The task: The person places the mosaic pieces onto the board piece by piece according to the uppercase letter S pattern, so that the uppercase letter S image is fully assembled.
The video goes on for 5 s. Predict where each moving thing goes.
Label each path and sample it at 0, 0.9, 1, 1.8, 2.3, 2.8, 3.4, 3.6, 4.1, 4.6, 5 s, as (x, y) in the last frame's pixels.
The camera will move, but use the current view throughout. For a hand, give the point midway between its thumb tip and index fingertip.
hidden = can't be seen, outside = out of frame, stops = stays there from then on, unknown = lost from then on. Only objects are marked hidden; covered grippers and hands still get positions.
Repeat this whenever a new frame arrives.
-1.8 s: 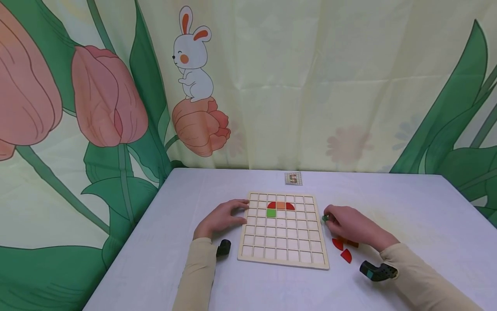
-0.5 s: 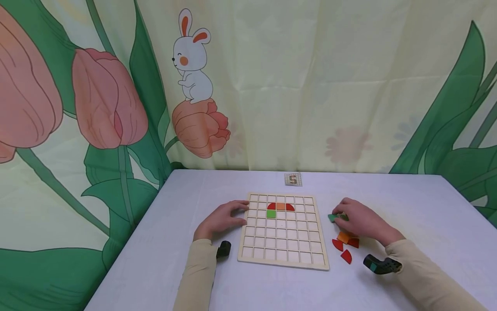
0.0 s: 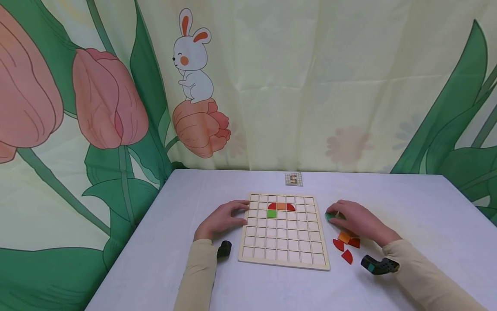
teal quarter-circle mosaic piece: (330, 216) (278, 221) (274, 222) (271, 222) stops
right hand: (331, 220) (281, 224) (278, 225) (274, 225) (274, 224) (274, 224) (278, 221) (278, 220) (273, 225) stops

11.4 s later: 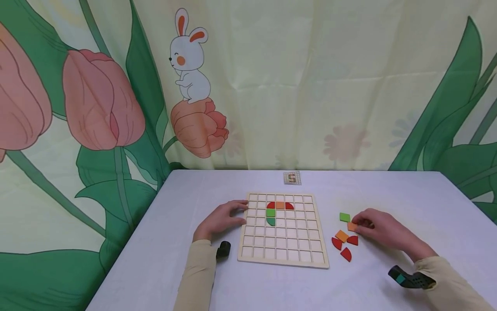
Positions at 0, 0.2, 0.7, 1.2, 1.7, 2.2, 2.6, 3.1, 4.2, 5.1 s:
orange square mosaic piece: (353, 226) (352, 225) (353, 223) (344, 214) (321, 214) (299, 220) (285, 222) (281, 221) stops
right hand: (356, 230) (354, 227) (355, 225) (344, 216) (321, 215) (298, 221) (286, 224) (282, 224) (283, 224) (301, 214)

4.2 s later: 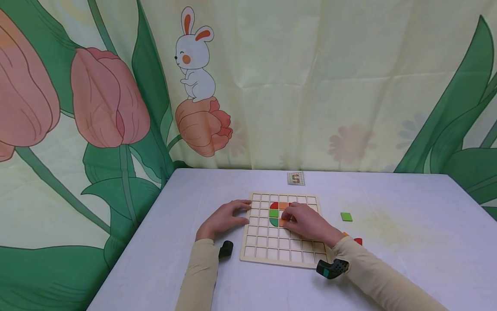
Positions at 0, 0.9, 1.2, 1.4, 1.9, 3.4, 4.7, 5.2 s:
red quarter-circle mosaic piece: (358, 241) (358, 241) (358, 241) (358, 241) (358, 241) (357, 241) (355, 229) (348, 233)
right hand: (286, 225) (304, 215) (322, 210) (321, 211) (322, 208) (356, 243) (352, 234) (349, 236)

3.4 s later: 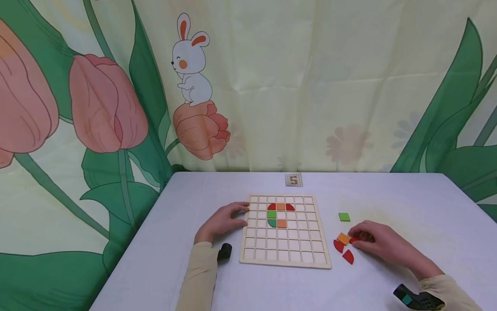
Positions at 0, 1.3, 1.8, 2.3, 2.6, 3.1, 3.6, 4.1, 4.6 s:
red quarter-circle mosaic piece: (354, 240) (352, 228) (345, 232) (319, 219) (299, 224) (292, 223) stops
right hand: (354, 242) (349, 234) (347, 236) (319, 223) (301, 227) (294, 226) (293, 226) (293, 226) (310, 217)

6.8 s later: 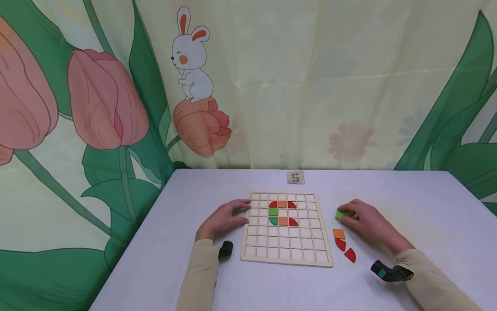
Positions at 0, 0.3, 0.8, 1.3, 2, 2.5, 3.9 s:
green square mosaic piece: (341, 214) (331, 217) (311, 225) (302, 229) (296, 230) stops
right hand: (342, 216) (331, 220) (311, 227) (302, 231) (297, 233) stops

